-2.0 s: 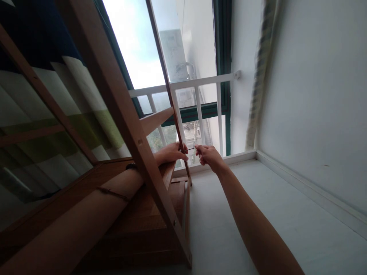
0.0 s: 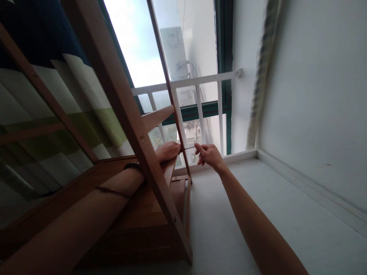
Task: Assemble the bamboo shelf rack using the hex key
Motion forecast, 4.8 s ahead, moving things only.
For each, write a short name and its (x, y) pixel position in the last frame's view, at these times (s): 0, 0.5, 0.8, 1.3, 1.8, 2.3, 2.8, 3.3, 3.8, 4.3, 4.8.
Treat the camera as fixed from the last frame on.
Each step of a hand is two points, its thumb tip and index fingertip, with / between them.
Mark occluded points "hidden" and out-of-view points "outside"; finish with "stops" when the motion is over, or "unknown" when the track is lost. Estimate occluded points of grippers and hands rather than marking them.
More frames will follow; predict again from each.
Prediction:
metal hex key: (191, 148) (190, 148) (191, 148) (191, 148) (193, 149) (195, 147) (197, 146) (195, 151) (191, 156) stops
left hand: (181, 146)/(177, 156) (181, 146)/(178, 156) (181, 146)/(177, 156) (180, 147)/(177, 156) (181, 146)/(178, 155) (182, 148)/(179, 156) (181, 148)/(178, 155) (184, 151)/(186, 149) (183, 154)/(184, 151) stops
right hand: (195, 144)/(196, 155) (196, 146)/(195, 146) (197, 144)/(195, 148) (196, 146)/(196, 144) (195, 144)/(198, 154) (198, 145)/(194, 143) (199, 145)/(196, 144) (193, 143)/(192, 146) (190, 149)/(191, 147) (189, 150)/(188, 149) (188, 149)/(184, 150)

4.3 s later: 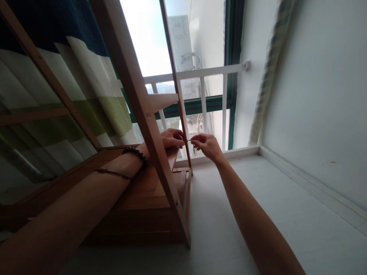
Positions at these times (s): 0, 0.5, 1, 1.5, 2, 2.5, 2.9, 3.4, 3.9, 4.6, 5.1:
metal hex key: (193, 145) (192, 147) (192, 144) (190, 148) (193, 148) (192, 144) (192, 143) (192, 144) (192, 135) stops
left hand: (186, 145)/(188, 142) (187, 146)/(188, 142) (185, 145)/(189, 142) (192, 142)/(190, 142) (193, 142)/(190, 141) (191, 142)/(190, 143) (191, 143)/(190, 142) (192, 141)/(189, 145) (190, 142)/(191, 142) (186, 148)/(188, 149) (187, 148)/(190, 149)
right hand: (191, 142)/(190, 141) (190, 141)/(187, 142) (190, 140)/(186, 143) (188, 140)/(190, 141) (190, 139)/(190, 140) (192, 143)/(192, 144) (189, 142)/(192, 144) (193, 147)/(191, 140) (191, 134)/(191, 142) (191, 137)/(191, 141) (190, 137)/(191, 130)

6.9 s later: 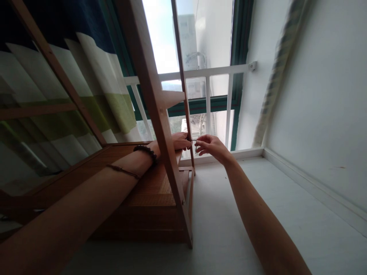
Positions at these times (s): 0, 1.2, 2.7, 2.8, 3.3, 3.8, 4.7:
metal hex key: (196, 144) (195, 133) (196, 137) (196, 136) (196, 137) (196, 145) (195, 142)
left hand: (190, 147)/(191, 149) (190, 146)/(191, 149) (180, 133)/(177, 137) (180, 129)/(178, 135) (184, 131)/(186, 136) (185, 134)/(184, 135) (186, 135)/(185, 139)
right hand: (196, 142)/(198, 141) (195, 136)/(195, 132) (194, 140)/(194, 130) (194, 139)/(194, 130) (193, 141)/(193, 133) (193, 140)/(195, 147) (198, 147)/(195, 139)

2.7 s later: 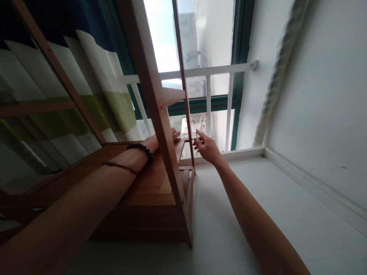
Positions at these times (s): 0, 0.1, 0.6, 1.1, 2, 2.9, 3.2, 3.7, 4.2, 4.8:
metal hex key: (197, 136) (196, 136) (197, 137) (196, 144) (195, 141) stops
left hand: (180, 132)/(177, 137) (180, 128)/(179, 134) (185, 130)/(186, 135) (185, 133)/(184, 134) (186, 134)/(185, 138) (186, 134)/(184, 141) stops
right hand: (195, 139)/(194, 129) (195, 139)/(194, 129) (194, 140)/(194, 132) (193, 139)/(195, 146) (198, 146)/(195, 138) (196, 134)/(194, 139) (196, 135)/(195, 134) (195, 137)/(195, 138) (194, 137)/(197, 139) (193, 140)/(193, 139)

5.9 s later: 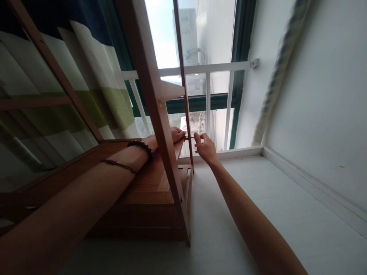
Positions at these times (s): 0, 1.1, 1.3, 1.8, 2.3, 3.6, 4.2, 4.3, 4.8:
metal hex key: (193, 137) (194, 139) (193, 139) (195, 139) (195, 144) (196, 140) (197, 142) (196, 141) (198, 130)
left hand: (186, 132)/(183, 140) (185, 147)/(184, 144) (186, 138)/(186, 141) (188, 142)/(189, 140) (194, 141)/(191, 140) stops
right hand: (194, 133)/(195, 139) (191, 139)/(192, 145) (191, 138)/(192, 145) (193, 138)/(198, 140) (195, 144)/(192, 138) (195, 137)/(195, 142) (198, 146)/(195, 139) (197, 148)/(195, 139) (194, 131)/(194, 140)

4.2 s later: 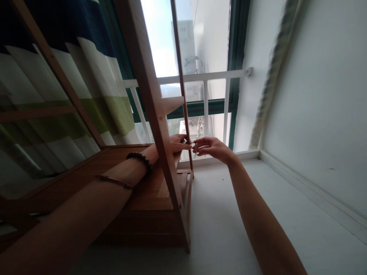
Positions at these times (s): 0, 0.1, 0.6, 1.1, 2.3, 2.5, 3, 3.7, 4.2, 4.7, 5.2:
metal hex key: (196, 147) (195, 146) (196, 136) (196, 137) (196, 148) (196, 148) (193, 141) (195, 143) (196, 146) stops
right hand: (196, 151)/(194, 144) (195, 153)/(194, 145) (193, 137)/(193, 145) (195, 138)/(196, 130) (193, 143)/(196, 143) (196, 145)/(194, 144) (191, 143)/(191, 143) (194, 138)/(194, 139) (195, 147)/(197, 153) (195, 149)/(195, 156) (193, 152)/(193, 151)

